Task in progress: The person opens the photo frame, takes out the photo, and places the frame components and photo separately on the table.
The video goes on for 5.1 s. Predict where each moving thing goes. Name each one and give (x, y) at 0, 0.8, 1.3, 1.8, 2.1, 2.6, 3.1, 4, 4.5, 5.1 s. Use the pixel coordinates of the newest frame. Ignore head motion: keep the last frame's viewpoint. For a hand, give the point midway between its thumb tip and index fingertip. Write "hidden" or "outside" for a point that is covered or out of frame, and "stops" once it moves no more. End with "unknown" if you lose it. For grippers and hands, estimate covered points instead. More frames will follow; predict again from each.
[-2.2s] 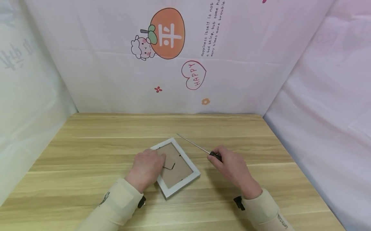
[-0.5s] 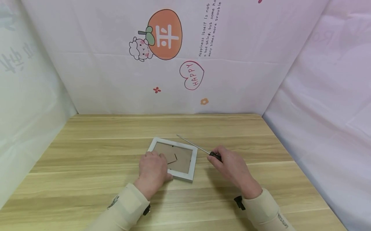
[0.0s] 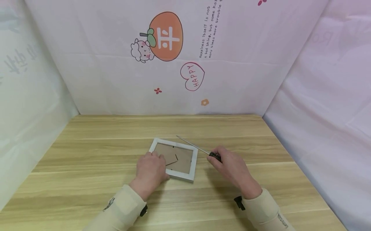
black and yellow screwdriver: (208, 153) (207, 154) (208, 156) (207, 158) (206, 159) (205, 160) (205, 161) (204, 149) (205, 153) (205, 157)
right hand: (214, 158) (213, 158) (213, 159) (210, 159) (209, 161) (209, 163) (209, 165) (210, 151) (209, 155) (210, 161)

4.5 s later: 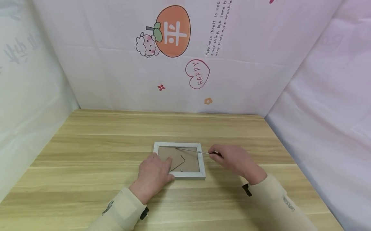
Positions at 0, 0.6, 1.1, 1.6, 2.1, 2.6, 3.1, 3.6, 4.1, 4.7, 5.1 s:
black and yellow screwdriver: (209, 153) (208, 157) (209, 155) (208, 147) (207, 141) (208, 146) (209, 149) (208, 147) (207, 143) stops
right hand: (213, 156) (214, 161) (216, 157) (215, 149) (215, 141) (215, 147) (216, 151) (214, 149) (214, 145) (213, 139) (214, 141)

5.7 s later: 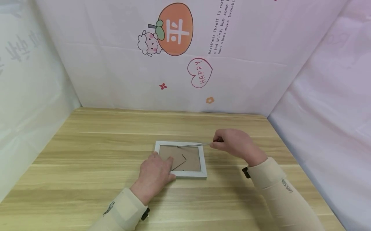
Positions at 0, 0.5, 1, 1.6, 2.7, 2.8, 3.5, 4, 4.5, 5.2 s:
black and yellow screwdriver: (210, 144) (209, 142) (209, 138) (208, 135) (220, 134) (221, 135) (234, 139) (233, 143) (233, 151) (234, 152)
right hand: (217, 145) (215, 142) (214, 138) (215, 134) (223, 136) (225, 136) (240, 142) (241, 147) (240, 155) (240, 157)

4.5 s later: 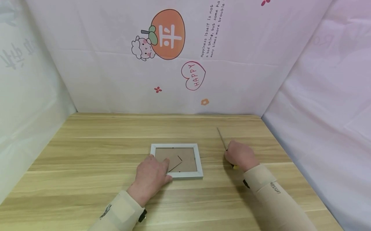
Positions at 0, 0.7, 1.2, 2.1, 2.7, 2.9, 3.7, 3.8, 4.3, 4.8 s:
left hand: (171, 173) (171, 172) (171, 171) (170, 153) (171, 151) (169, 153) (165, 156) (164, 157) (164, 158) (164, 161)
right hand: (235, 155) (234, 156) (230, 154) (201, 168) (192, 173) (192, 174) (195, 170) (195, 169) (196, 166) (198, 164)

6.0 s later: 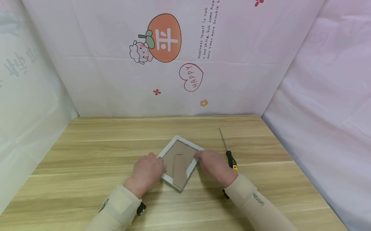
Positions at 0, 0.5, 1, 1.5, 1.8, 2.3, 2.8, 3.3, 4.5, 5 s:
left hand: (164, 168) (165, 168) (165, 166) (167, 168) (167, 169) (168, 172) (169, 173) (171, 173) (186, 168) (186, 168)

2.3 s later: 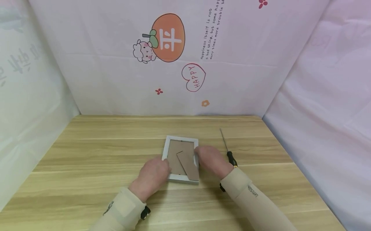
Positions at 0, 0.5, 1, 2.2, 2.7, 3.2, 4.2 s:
white photo frame: (181, 159) (182, 158) (182, 159) (183, 158) (183, 158) (182, 158) (173, 154)
left hand: (171, 171) (171, 173) (173, 173) (188, 168) (188, 168) (188, 167) (182, 161)
right hand: (203, 157) (202, 154) (202, 154) (202, 158) (202, 156) (202, 155) (190, 147)

